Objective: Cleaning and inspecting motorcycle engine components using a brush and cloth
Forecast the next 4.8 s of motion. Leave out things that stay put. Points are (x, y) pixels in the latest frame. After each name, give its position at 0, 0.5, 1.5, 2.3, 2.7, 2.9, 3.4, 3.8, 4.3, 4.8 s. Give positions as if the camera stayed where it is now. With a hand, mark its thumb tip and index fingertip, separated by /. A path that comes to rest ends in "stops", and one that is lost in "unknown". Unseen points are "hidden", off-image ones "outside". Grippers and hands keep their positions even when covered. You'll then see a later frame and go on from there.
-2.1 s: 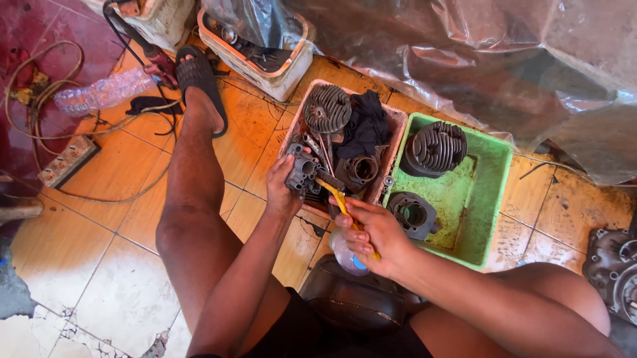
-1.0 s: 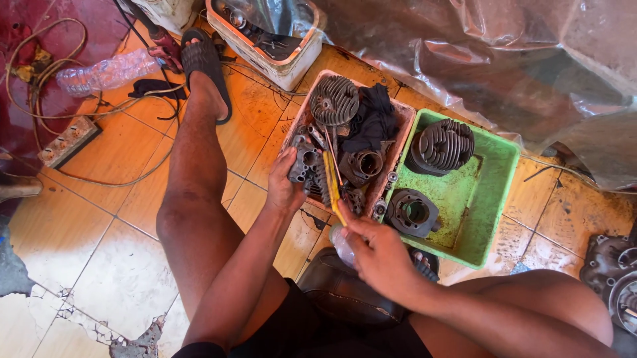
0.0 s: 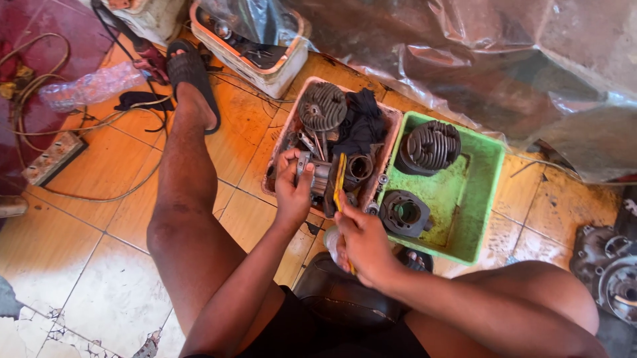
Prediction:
small grey metal carburetor body: (316, 175) (293, 168) (288, 169) (303, 185) (302, 176) (301, 177) (314, 176) (310, 178) stops
yellow-handled wire brush: (338, 199) (349, 185) (329, 194) (352, 177) (361, 171) (354, 190) (342, 186) (326, 190) stops
left hand: (307, 165)/(304, 182) (286, 157)/(292, 163) (278, 158)/(286, 161) (296, 163)/(304, 170) (297, 161)/(300, 167) (294, 162)/(296, 181) (318, 179)/(311, 186) (297, 171)/(303, 191) (292, 172)/(303, 190) (305, 176)/(309, 191)
right hand: (341, 216)/(339, 197) (358, 202)/(350, 183) (352, 214)/(337, 206) (375, 197)/(359, 183) (373, 186)/(369, 176) (374, 209)/(359, 187) (349, 214)/(343, 188) (333, 219)/(331, 193) (336, 231)/(332, 198) (339, 234)/(336, 199)

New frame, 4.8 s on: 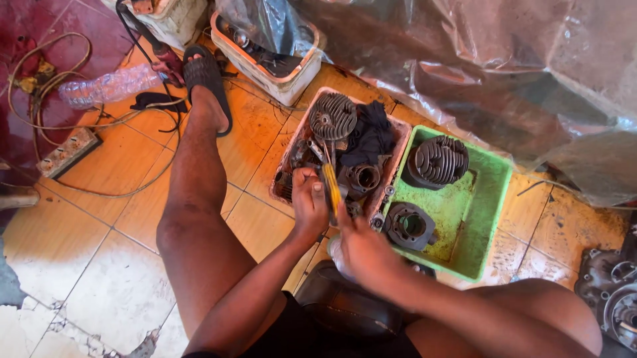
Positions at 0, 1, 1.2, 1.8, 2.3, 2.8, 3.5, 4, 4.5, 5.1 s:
small grey metal carburetor body: (320, 187) (316, 189) (331, 190) (331, 185) (306, 165) (332, 181) (304, 168) (321, 178) stops
yellow-handled wire brush: (335, 201) (352, 225) (363, 209) (360, 198) (354, 227) (354, 223) (358, 235) (355, 243) (360, 237) (368, 232)
left hand: (315, 183)/(317, 198) (285, 166)/(324, 173) (325, 190)/(330, 190) (326, 181)/(332, 178) (304, 166)/(308, 164) (340, 186)/(317, 170) (293, 162)/(303, 165) (320, 176)/(321, 174) (321, 177)/(325, 167) (318, 176)/(318, 171)
right hand: (346, 242)/(344, 207) (361, 262)/(357, 226) (362, 241)/(366, 206) (363, 229)/(366, 191) (360, 229)/(350, 217) (356, 225)/(351, 214) (367, 259)/(361, 226) (371, 262)/(353, 239) (378, 254)/(361, 233) (385, 252)/(370, 229)

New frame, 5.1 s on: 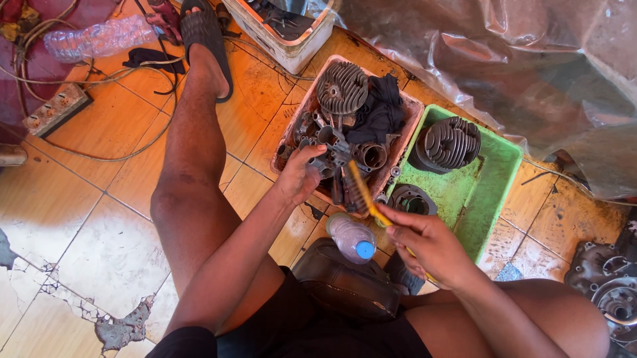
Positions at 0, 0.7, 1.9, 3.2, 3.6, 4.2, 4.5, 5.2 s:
small grey metal carburetor body: (327, 151) (323, 148) (332, 156) (334, 156) (340, 155) (346, 154) (337, 151) (335, 143)
yellow-handled wire brush: (376, 212) (371, 216) (380, 217) (385, 209) (390, 209) (387, 211) (381, 205) (378, 205)
left hand: (325, 150)/(325, 145) (321, 149)/(311, 143) (334, 161)/(328, 140) (328, 166)/(338, 138) (344, 167)/(340, 137) (355, 159)/(342, 140) (340, 151)/(332, 147) (335, 143)/(331, 137)
right hand: (392, 234)/(377, 209) (383, 233)/(368, 213) (395, 233)/(376, 213) (406, 225)/(385, 210) (405, 230)/(391, 208) (396, 228)/(386, 203) (390, 224)/(377, 200) (390, 217)/(376, 195)

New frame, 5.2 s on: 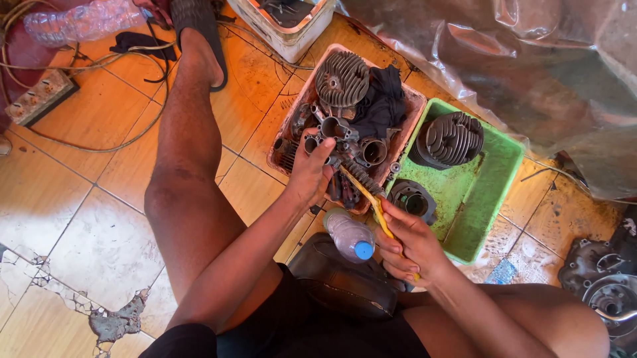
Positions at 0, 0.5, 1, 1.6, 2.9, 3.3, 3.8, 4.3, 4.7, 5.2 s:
small grey metal carburetor body: (333, 140) (320, 130) (313, 130) (310, 135) (323, 150) (336, 149) (350, 164) (348, 166) (340, 160) (339, 167)
yellow-handled wire brush: (377, 206) (378, 204) (419, 207) (370, 211) (355, 198) (390, 194) (390, 200) (391, 206) (390, 207) (382, 182)
left hand: (334, 141)/(329, 134) (317, 135)/(317, 115) (305, 134)/(308, 114) (287, 128)/(303, 129) (326, 149)/(309, 152) (351, 154)/(318, 134) (358, 178)/(342, 141) (358, 181)/(343, 147) (348, 173)/(332, 143) (355, 183)/(326, 151)
right hand: (389, 219)/(375, 195) (393, 221)/(378, 194) (431, 228)/(420, 222) (395, 239)/(383, 209) (358, 225)/(356, 194) (393, 207)/(389, 180) (389, 222)/(382, 188) (392, 233)/(382, 219) (393, 232)/(385, 223) (387, 213)/(374, 186)

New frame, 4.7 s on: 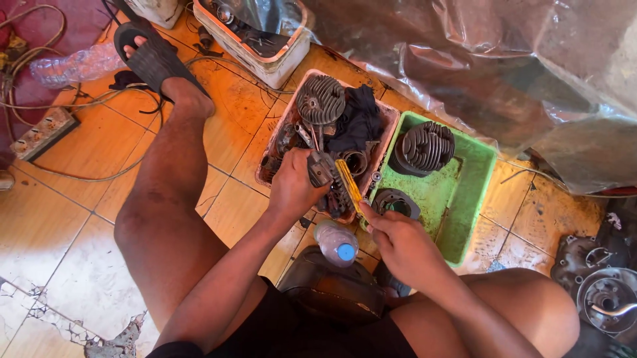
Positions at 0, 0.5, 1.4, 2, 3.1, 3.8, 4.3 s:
small grey metal carburetor body: (320, 169) (320, 176) (297, 178) (306, 174) (349, 136) (355, 122) (352, 154)
yellow-handled wire brush: (358, 203) (354, 184) (307, 144) stops
black cloth rag: (357, 118) (357, 118) (357, 118) (357, 118) (357, 118) (385, 115) (484, 156)
left hand: (328, 181)/(311, 154) (336, 190)/(306, 162) (296, 165)/(292, 172) (306, 157)/(298, 174) (363, 120)/(338, 128) (365, 98)/(345, 108) (337, 120)/(349, 115)
right hand: (370, 230)/(363, 223) (365, 214)/(352, 191) (344, 175)/(349, 160) (337, 152)/(335, 145) (373, 163)/(376, 161) (400, 119)/(403, 119) (603, 175)/(567, 144)

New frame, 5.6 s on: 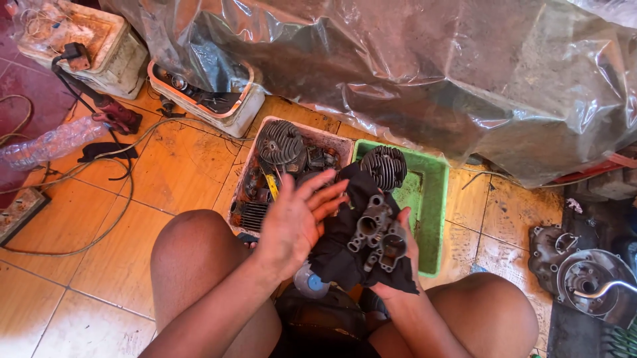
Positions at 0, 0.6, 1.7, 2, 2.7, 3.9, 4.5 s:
small grey metal carburetor body: (378, 235) (385, 201) (354, 225) (353, 229) (378, 235) (362, 226) (367, 236)
black cloth rag: (356, 234) (387, 210) (356, 240) (354, 240) (363, 220) (338, 225) (325, 218)
left hand: (280, 173)/(334, 168) (295, 190)/(351, 182) (311, 181)/(330, 199) (309, 182)/(315, 187) (310, 183)/(328, 172) (303, 196)/(307, 185) (359, 229)/(350, 200)
right hand: (434, 211)/(385, 183) (422, 186)/(408, 170) (386, 200)/(356, 199) (350, 227)/(356, 204) (390, 235)/(392, 188) (356, 252)/(377, 210) (368, 255)/(375, 215)

